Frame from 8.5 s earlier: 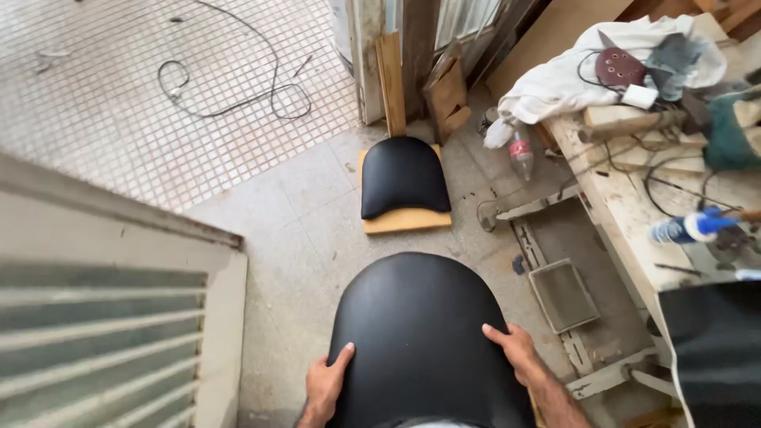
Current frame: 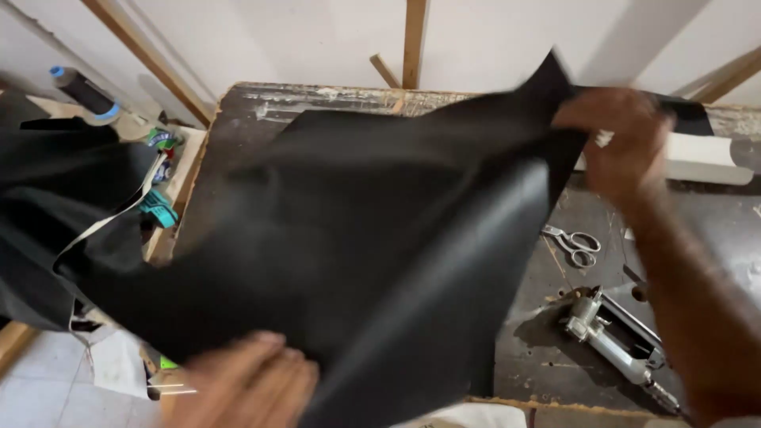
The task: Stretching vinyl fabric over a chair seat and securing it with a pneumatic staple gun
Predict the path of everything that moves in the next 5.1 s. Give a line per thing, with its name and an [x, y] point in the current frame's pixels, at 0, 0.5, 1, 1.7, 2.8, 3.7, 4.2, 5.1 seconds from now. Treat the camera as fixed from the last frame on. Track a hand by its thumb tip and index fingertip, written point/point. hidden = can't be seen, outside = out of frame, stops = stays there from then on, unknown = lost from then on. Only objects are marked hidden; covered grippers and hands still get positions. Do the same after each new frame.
black vinyl sheet with white backing: [369, 262] [398, 285] [397, 277] [392, 276] [353, 193] [388, 272] [388, 272] [390, 260]
wooden seat board with foam: hidden hidden hidden hidden hidden [385, 270] [385, 266] [385, 252]
left hand: [240, 370]/[273, 349] [278, 335]/[264, 323] [272, 312]/[270, 321] [331, 281]/[317, 258] [294, 219]/[272, 223] [308, 298]/[289, 286] [337, 264]/[320, 263] [388, 289]/[375, 258]
right hand: [591, 116]/[558, 120] [488, 367]/[486, 372] [501, 368]/[508, 374] [428, 314]/[441, 288] unknown

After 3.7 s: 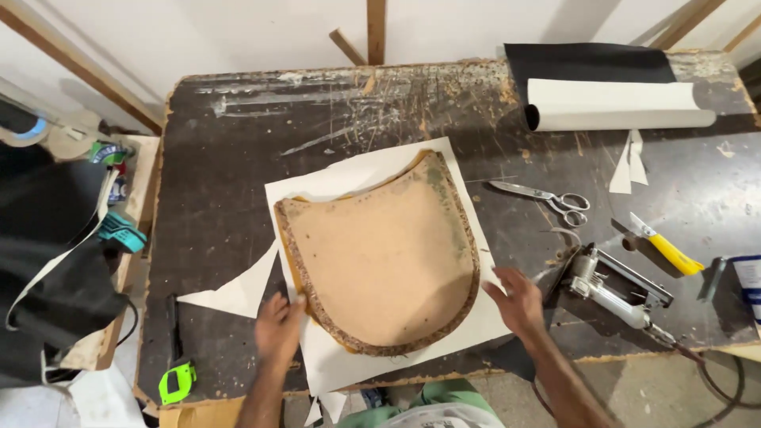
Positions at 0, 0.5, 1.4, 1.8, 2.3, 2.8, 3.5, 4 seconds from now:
black vinyl sheet with white backing: [380, 264] [380, 264] [380, 247] [375, 250] [375, 244] [372, 245] [373, 242] [376, 238]
wooden seat board with foam: [378, 259] [376, 254] [374, 239] stops
left hand: [304, 302]/[280, 292] [328, 261]/[309, 263] [388, 281]/[370, 251] [433, 295]/[415, 248] [428, 301]/[413, 254] [432, 295]/[417, 253] [405, 320]/[427, 277] [416, 339]/[428, 275]
right hand: [487, 281]/[495, 270] [462, 249]/[471, 240] [443, 350]/[442, 355] [436, 352]/[433, 354] [426, 353]/[425, 360] [413, 337]/[409, 352] [421, 332]/[421, 337] [595, 313]/[610, 277]

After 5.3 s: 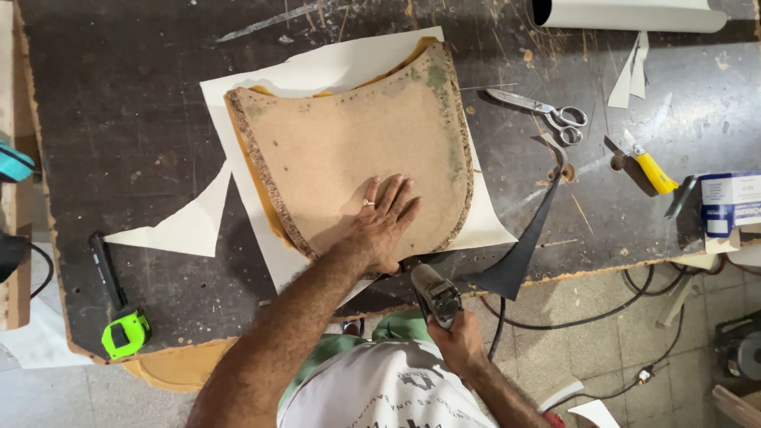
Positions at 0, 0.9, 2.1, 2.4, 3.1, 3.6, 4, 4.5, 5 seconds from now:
black vinyl sheet with white backing: [354, 160] [358, 162] [355, 154] [364, 141] [352, 137] [346, 158] [343, 169] [345, 171] [353, 166]
pneumatic staple gun: [438, 295] [560, 227] [567, 218] [567, 218] [567, 218] [536, 241] [495, 249] [510, 249] [560, 224]
tapered black vinyl scrap: [517, 259] [517, 259] hidden hidden hidden [502, 270] [492, 282] [491, 274] [483, 244]
left hand: [398, 275]/[420, 198] [398, 271]/[419, 197] [439, 206]/[430, 167] [440, 207]/[430, 169] [445, 212]/[432, 174] [444, 210]/[433, 176] stops
right hand: [429, 323]/[436, 334] [546, 245]/[564, 220] [479, 247]/[486, 267] [482, 230]/[505, 248] [461, 199]/[466, 200] [535, 270]/[549, 242] [500, 275]/[515, 274] [510, 278]/[524, 262] [331, 194]/[329, 151]

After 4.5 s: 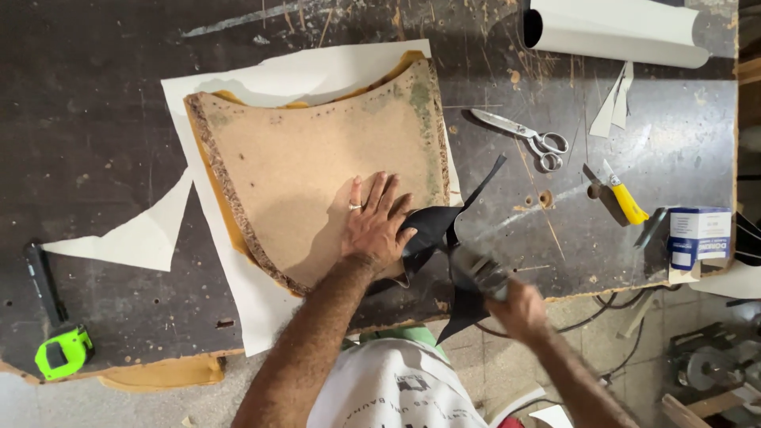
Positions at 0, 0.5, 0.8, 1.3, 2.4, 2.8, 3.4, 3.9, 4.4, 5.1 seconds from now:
black vinyl sheet with white backing: [315, 190] [325, 186] [325, 186] [317, 193] [349, 163] [338, 175] [345, 161] [337, 159] [330, 182] [334, 181]
wooden seat board with foam: [321, 181] [321, 181] [321, 181] [321, 181] [321, 181] [321, 181] [321, 181] [321, 181] [321, 181] [337, 184]
pneumatic staple gun: [482, 273] [532, 253] [532, 253] [532, 253] [532, 253] [530, 245] [356, 267] [356, 273] [533, 231] [546, 235]
tapered black vinyl scrap: [461, 297] [455, 269] stops
left hand: [417, 229]/[410, 196] [418, 228]/[410, 196] [403, 279]/[392, 248] [263, 326]/[266, 358] [318, 237]/[318, 249] [324, 223]/[327, 229] [354, 209]/[348, 214] [352, 210]/[351, 215] [324, 218]/[329, 228] [321, 208]/[313, 223]
right hand: [479, 304]/[495, 288] [300, 211]/[300, 167] [262, 201]/[284, 146] [263, 205]/[285, 147] [310, 188]/[299, 159] [501, 278]/[525, 234] [357, 291]/[372, 286] [366, 304]/[380, 288] [521, 254]/[532, 222] [377, 72]/[385, 41]

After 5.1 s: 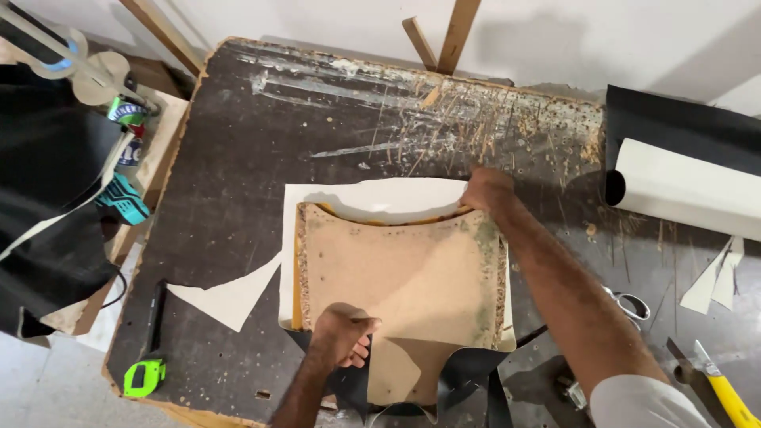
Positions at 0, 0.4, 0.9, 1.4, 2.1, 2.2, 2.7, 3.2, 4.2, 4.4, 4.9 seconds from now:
black vinyl sheet with white backing: [398, 297] [402, 303] [403, 334] [401, 326] [413, 323] [413, 318] [448, 360] [448, 345] [439, 334] [438, 328] [435, 326]
wooden seat board with foam: [401, 300] [402, 309] [396, 325] [396, 342] [412, 336] [418, 333] [434, 356] [448, 354] [435, 341] [434, 339] [431, 329]
left hand: [380, 323]/[369, 334] [377, 317]/[355, 328] [378, 298]/[372, 290] outside outside outside outside outside outside outside outside
right hand: [461, 203]/[475, 178] [495, 233]/[510, 231] outside outside outside outside outside outside outside outside outside

